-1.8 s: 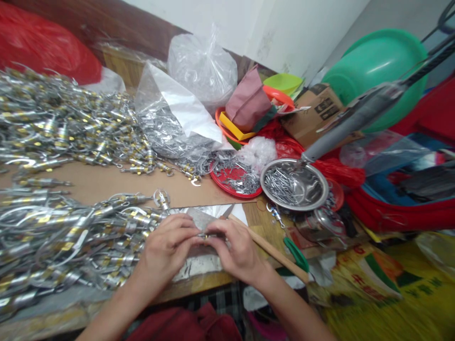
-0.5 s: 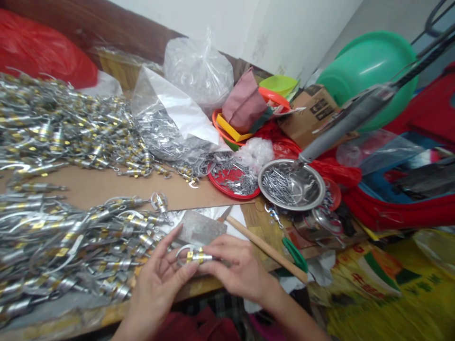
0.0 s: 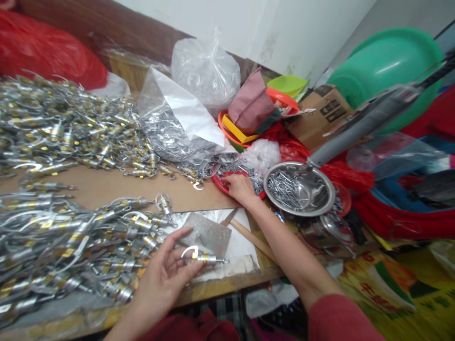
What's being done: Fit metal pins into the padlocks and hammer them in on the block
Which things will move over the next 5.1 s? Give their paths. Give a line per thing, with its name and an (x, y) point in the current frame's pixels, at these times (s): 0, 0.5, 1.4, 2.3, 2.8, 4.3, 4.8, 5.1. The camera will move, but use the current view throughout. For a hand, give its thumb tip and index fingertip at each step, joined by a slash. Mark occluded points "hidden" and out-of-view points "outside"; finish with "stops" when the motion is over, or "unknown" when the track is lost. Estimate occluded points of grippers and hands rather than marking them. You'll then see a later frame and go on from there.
silver and brass padlock: (202, 257) (198, 265) (196, 274) (200, 276) (203, 266) (197, 256) (197, 257) (202, 256)
small metal pin: hidden (205, 251) (199, 273) hidden hidden hidden hidden hidden
left hand: (205, 258)/(191, 230) (198, 270)/(196, 250) (191, 273)/(181, 235) (196, 264)/(199, 263) (200, 263)/(186, 232) (199, 257)/(176, 239) stops
right hand: (227, 184)/(221, 184) (207, 242)/(203, 245) (209, 270)/(204, 260) (212, 283)/(202, 275) (230, 216)/(224, 215) (197, 250)/(190, 249) (195, 247)/(190, 250) (230, 227)/(224, 227)

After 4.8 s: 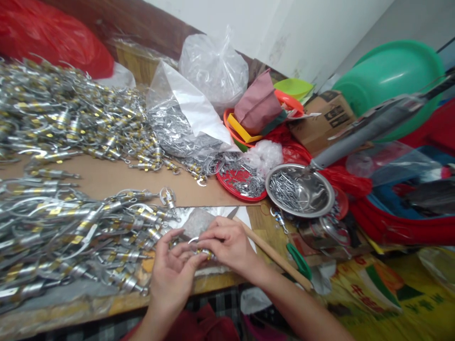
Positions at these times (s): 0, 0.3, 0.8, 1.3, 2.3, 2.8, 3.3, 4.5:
wooden-handled hammer: (266, 247) (266, 247) (263, 243) (268, 267) (264, 229) stops
silver and brass padlock: (201, 250) (206, 249) (206, 250) (206, 249) (212, 250) (218, 254) (215, 252) (214, 250)
small metal pin: hidden hidden hidden hidden hidden (222, 200) (210, 240) hidden
left hand: (205, 250)/(181, 231) (206, 250)/(181, 232) (206, 251)/(181, 232) (206, 250)/(181, 231) (201, 248)/(200, 250) (204, 256)/(211, 257) (211, 251)/(202, 230) (210, 251)/(205, 236)
right hand: (200, 240)/(195, 243) (234, 222)/(229, 222) (253, 241)/(248, 226) (256, 262)/(234, 245) (229, 179)/(223, 180) (226, 195)/(222, 191) (222, 244)/(211, 247) (224, 257)/(213, 250)

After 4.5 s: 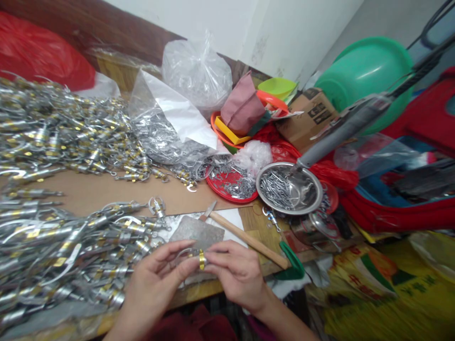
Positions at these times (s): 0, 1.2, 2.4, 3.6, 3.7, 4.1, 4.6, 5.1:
left hand: (197, 260)/(194, 244) (197, 262)/(175, 229) (197, 261)/(174, 230) (195, 261)/(192, 258) (194, 260)/(191, 258) (192, 256)/(192, 257) (193, 257)/(186, 254) (187, 261)/(187, 261)
right hand: (211, 266)/(199, 260) (212, 245)/(206, 251) (237, 232)/(235, 226) (232, 190)/(223, 185) (228, 187)/(220, 185) (228, 183)/(223, 181) (198, 248)/(206, 231) (204, 275)/(201, 263)

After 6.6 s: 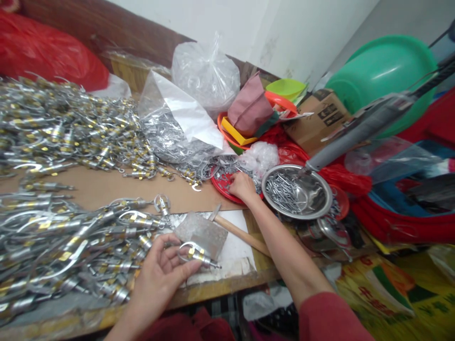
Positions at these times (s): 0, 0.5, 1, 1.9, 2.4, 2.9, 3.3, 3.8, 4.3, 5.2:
wooden-handled hammer: (249, 239) (249, 239) (249, 239) (255, 259) (263, 251) (255, 242) stops
silver and brass padlock: (198, 255) (196, 248) (194, 247) (196, 249) (162, 248) (162, 248) (162, 248) hidden hidden hidden
silver and brass padlock: hidden hidden hidden hidden hidden (156, 169) (160, 167) (204, 239) (204, 239) (200, 237)
left hand: (200, 259)/(178, 244) (197, 255)/(179, 237) (196, 256)/(179, 239) (197, 255)/(177, 242) (121, 237)/(104, 220) (156, 166)/(148, 170) (158, 167)/(166, 155) (200, 237)/(199, 229) (197, 235)/(197, 228) (191, 238)/(197, 226)
right hand: (232, 185)/(230, 181) (206, 244)/(192, 247) (208, 258)/(190, 249) (250, 263)/(231, 244) (251, 243)/(249, 229) (245, 220)/(241, 214) (225, 173)/(222, 171) (234, 184)/(231, 184) (223, 170)/(217, 168) (207, 163)/(206, 156)

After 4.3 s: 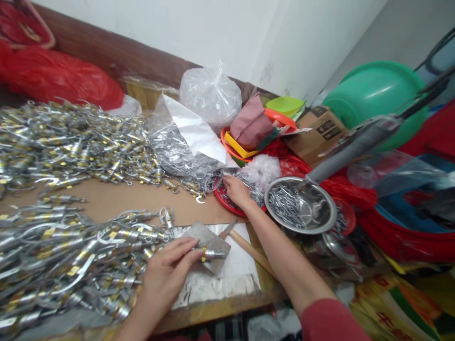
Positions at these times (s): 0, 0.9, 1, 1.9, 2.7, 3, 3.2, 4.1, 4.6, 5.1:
silver and brass padlock: (206, 254) (203, 252) (202, 251) (206, 261) (200, 266) (204, 269) (206, 273) (206, 284) (202, 275) (200, 269)
left hand: (200, 249)/(200, 241) (194, 252)/(200, 240) (194, 251)/(200, 243) (198, 260)/(201, 257) (196, 272)/(203, 260) (196, 270)/(198, 262) (198, 273)/(200, 266) (202, 277)/(205, 279) (200, 272)/(187, 240) (202, 265)/(186, 236)
right hand: (225, 183)/(220, 180) (210, 175)/(209, 168) (222, 180)/(219, 175) (245, 188)/(245, 187) (205, 265)/(215, 242) (214, 284)/(208, 278) (222, 292)/(207, 288) (223, 289)/(208, 286) (215, 262)/(209, 262) (235, 198)/(229, 191)

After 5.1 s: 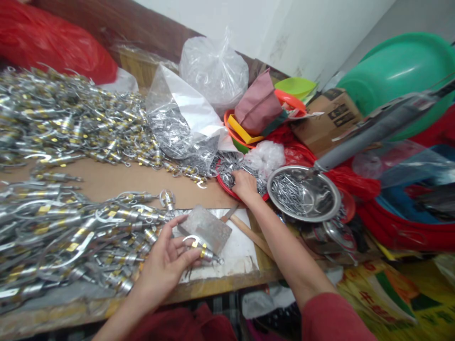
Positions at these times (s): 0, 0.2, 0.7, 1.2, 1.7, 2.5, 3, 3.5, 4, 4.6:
wooden-handled hammer: (259, 241) (259, 241) (259, 241) (264, 250) (260, 251) (260, 267) (263, 255) stops
silver and brass padlock: (202, 249) (202, 249) (200, 249) (201, 249) (201, 249) (199, 248) (200, 247) (201, 249) (212, 245) (210, 248)
small metal pin: hidden hidden hidden hidden hidden hidden hidden (233, 186) (215, 213) hidden
left hand: (204, 246)/(188, 218) (202, 245)/(185, 216) (201, 247)/(185, 216) (202, 248)/(186, 216) (201, 248)/(185, 215) (201, 248)/(183, 215) (202, 244)/(191, 217) (199, 246)/(198, 245) (204, 247)/(203, 229) (200, 246)/(205, 244)
right hand: (237, 184)/(231, 177) (240, 183)/(235, 180) (208, 242)/(204, 245) (241, 223)/(238, 215) (250, 250)/(240, 227) (251, 259)/(241, 238) (249, 201)/(243, 197) (235, 188)/(231, 188) (222, 216)/(215, 219) (213, 258)/(212, 235)

